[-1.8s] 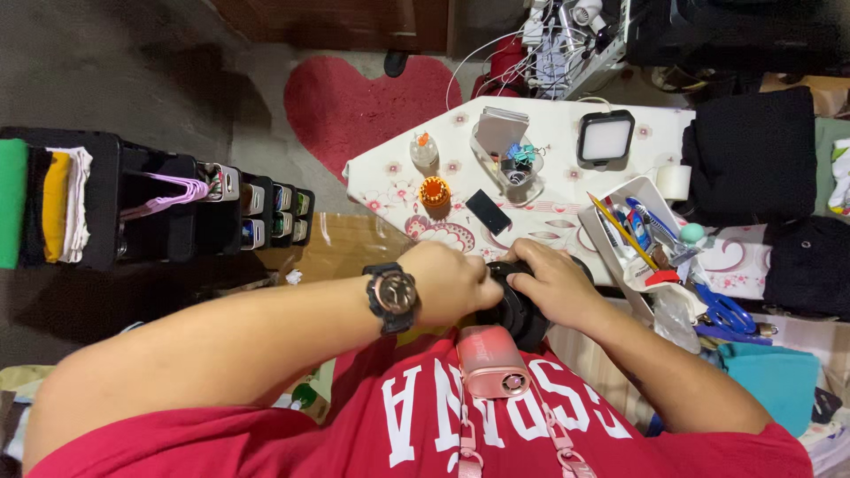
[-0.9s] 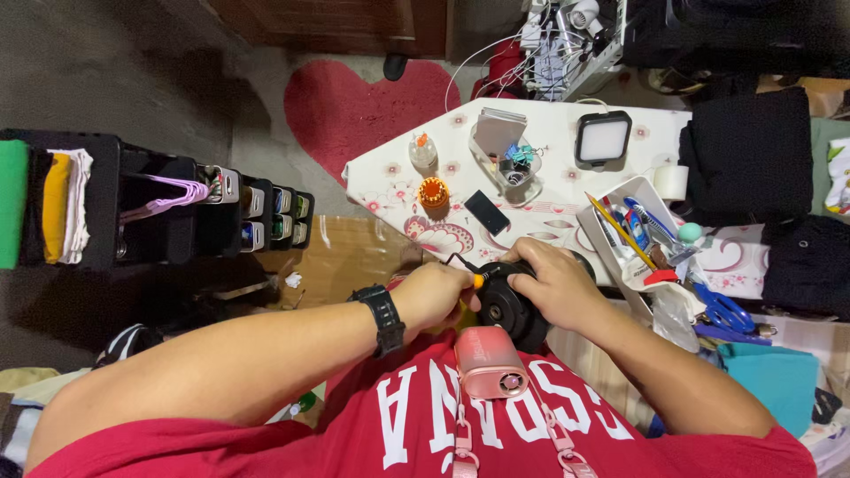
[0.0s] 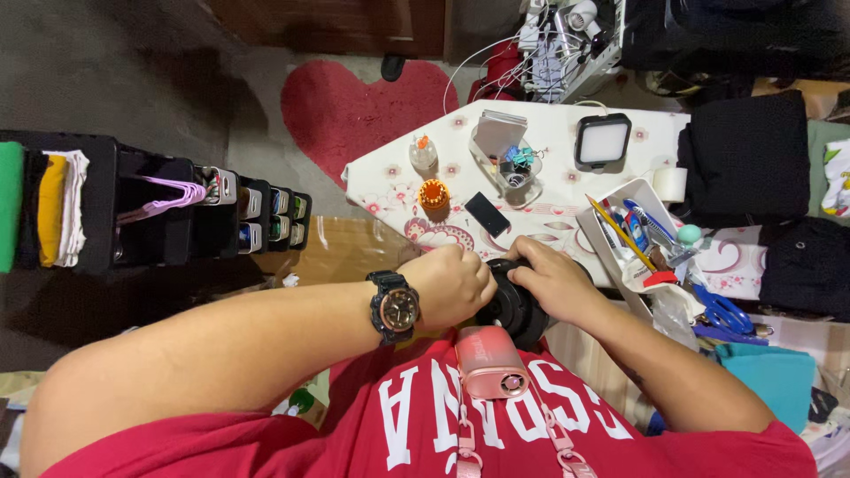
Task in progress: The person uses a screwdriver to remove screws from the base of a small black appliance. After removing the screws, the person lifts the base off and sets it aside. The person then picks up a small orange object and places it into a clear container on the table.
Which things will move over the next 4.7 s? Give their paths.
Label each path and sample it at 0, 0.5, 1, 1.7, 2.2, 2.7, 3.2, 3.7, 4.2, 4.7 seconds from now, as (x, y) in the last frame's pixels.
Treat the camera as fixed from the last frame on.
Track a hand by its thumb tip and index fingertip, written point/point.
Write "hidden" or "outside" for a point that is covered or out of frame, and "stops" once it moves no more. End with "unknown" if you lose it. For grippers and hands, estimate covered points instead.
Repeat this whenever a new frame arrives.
left hand: (469, 299)/(475, 280) (474, 292)/(478, 276) (478, 276)/(480, 266) (472, 284)/(454, 286) (467, 287)/(473, 264) (473, 279)/(477, 263) (473, 258)/(471, 276) (476, 274)/(469, 300) (461, 290)/(454, 280) (473, 288)/(479, 269)

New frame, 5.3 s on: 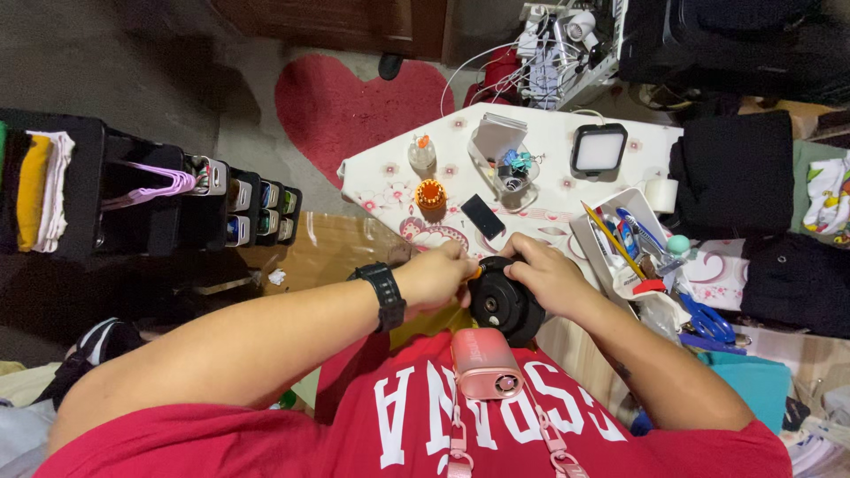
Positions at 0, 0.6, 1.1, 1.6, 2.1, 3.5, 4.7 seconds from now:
round black appliance with cord: (506, 300) (503, 303) (510, 305) (508, 309) (509, 307) (508, 307) (546, 298)
small orange-handled screwdriver: (473, 274) (476, 275) (479, 276) hidden hidden hidden (427, 240)
left hand: (475, 265)/(470, 273) (464, 296)/(469, 280) (482, 275)/(483, 276) (488, 275)/(488, 273) (484, 282)/(482, 273) (476, 289)/(482, 275) (434, 243)/(431, 232)
right hand: (510, 271)/(509, 259) (504, 273)/(503, 261) (526, 254)/(507, 264) (517, 263)/(510, 267) (521, 260)/(513, 264) (520, 262)/(513, 267) (569, 266)/(546, 257)

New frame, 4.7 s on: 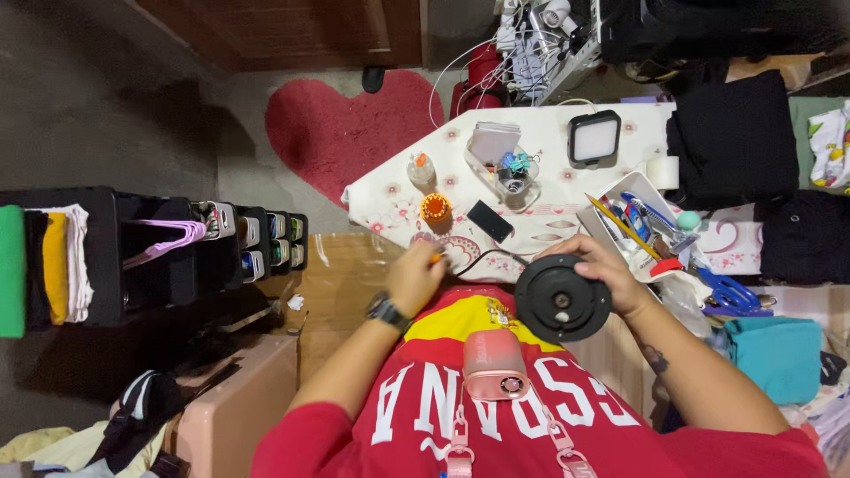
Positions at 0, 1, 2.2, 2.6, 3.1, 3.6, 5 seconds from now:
round black appliance with cord: (562, 299) (557, 272) (558, 275) (560, 275) (569, 284) (563, 284) (553, 281)
small orange-handled screwdriver: (436, 258) (487, 265) (509, 255) (506, 250) (512, 264) (506, 264) (516, 296)
left hand: (442, 259)/(438, 249) (501, 265)/(502, 258) (524, 259)/(513, 252) (528, 263)/(515, 246) (533, 277)/(518, 261) (524, 277)/(513, 265) (493, 313)/(509, 291)
right hand: (579, 264)/(555, 258) (593, 248)/(576, 235) (588, 253)/(573, 239) (589, 252)/(568, 233) (538, 234)/(531, 239) (539, 235)/(532, 237) (554, 225)/(546, 223)

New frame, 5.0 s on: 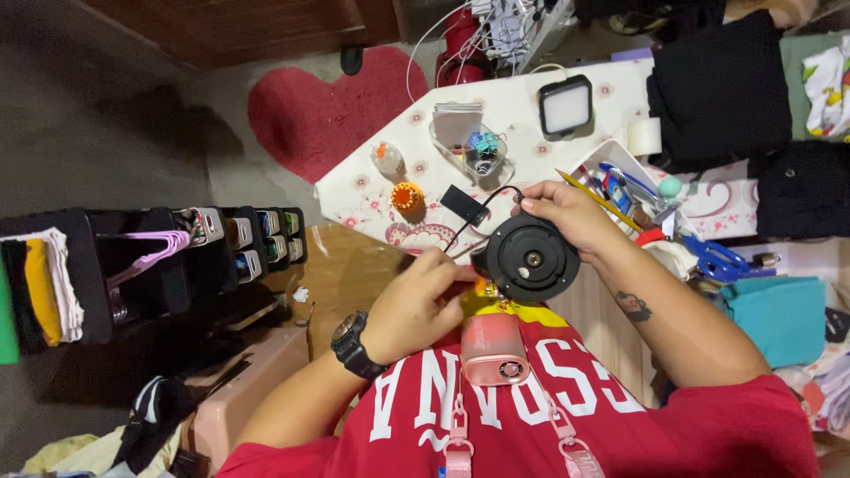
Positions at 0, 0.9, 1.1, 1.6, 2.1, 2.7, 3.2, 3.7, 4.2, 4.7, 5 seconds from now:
round black appliance with cord: (531, 259) (526, 273) (523, 276) (522, 279) (521, 280) (520, 277) (520, 277) (521, 277) (513, 277) (506, 277) (505, 279)
small orange-handled screwdriver: (478, 283) (495, 250) (505, 247) (504, 248) (505, 251) (502, 258) (500, 264) hidden hidden hidden (476, 255)
left hand: (456, 302)/(471, 278) (495, 260)/(484, 242) (508, 259)/(495, 245) (505, 257)/(495, 242) (505, 270)/(496, 255) (507, 280)/(513, 258) (490, 276)/(512, 251) (493, 276)/(520, 246) (484, 264)/(484, 255) (476, 268)/(476, 257) (481, 267)/(457, 262)
right hand: (527, 202)/(520, 200) (544, 226)/(527, 216) (542, 234)/(519, 230) (540, 236)/(518, 236) (537, 236)/(516, 235) (520, 239)/(505, 228) (522, 238)/(507, 226) (524, 238)/(506, 224) (517, 239)/(500, 222) (513, 241)/(495, 223) (512, 245)/(492, 224)

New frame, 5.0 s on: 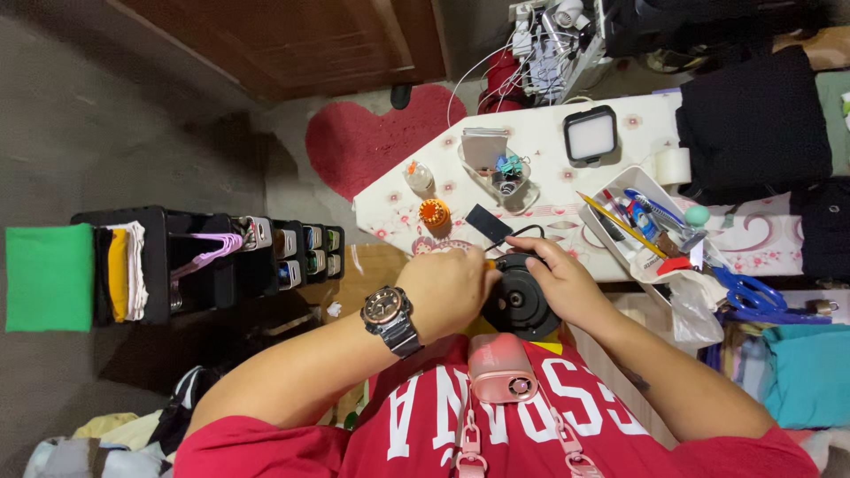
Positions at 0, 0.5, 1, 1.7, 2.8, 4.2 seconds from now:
round black appliance with cord: (519, 295) (513, 305) (503, 304) (495, 307) (494, 308) (488, 305)
small orange-handled screwdriver: (489, 266) (477, 276) (468, 284) (464, 285) hidden hidden
left hand: (493, 278)/(471, 272) (480, 307)/(485, 299) (461, 284)/(465, 294) (460, 286)/(469, 285) (458, 309)/(452, 294) (440, 312)/(442, 300)
right hand: (528, 263)/(510, 241) (523, 284)/(511, 249) (518, 301)/(517, 254) (506, 303)/(490, 266) (503, 303)/(487, 269) (498, 300)/(478, 268)

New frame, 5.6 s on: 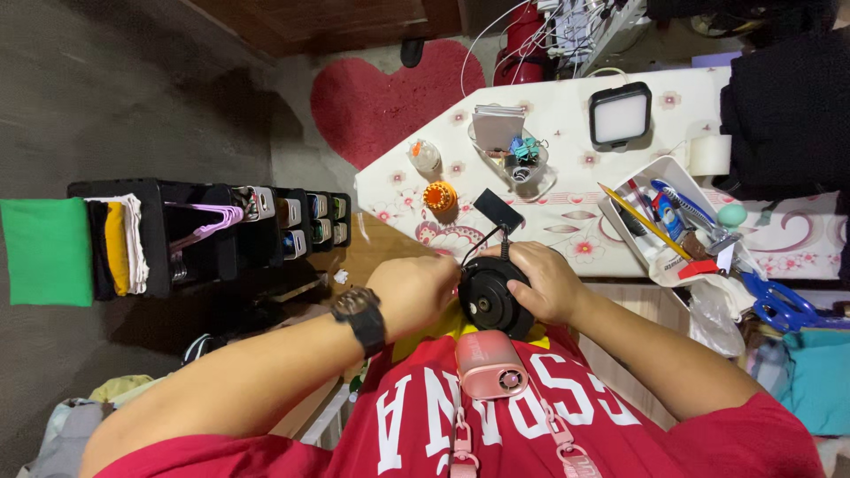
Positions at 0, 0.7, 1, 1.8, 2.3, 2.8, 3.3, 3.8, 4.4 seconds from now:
left hand: (452, 291)/(445, 280) (453, 271)/(452, 276) (448, 296)/(458, 276) (458, 266)/(460, 282) (459, 279)/(455, 273) (462, 266)/(467, 262) (461, 261)/(464, 267) (462, 276)/(468, 274) (456, 271)/(459, 278)

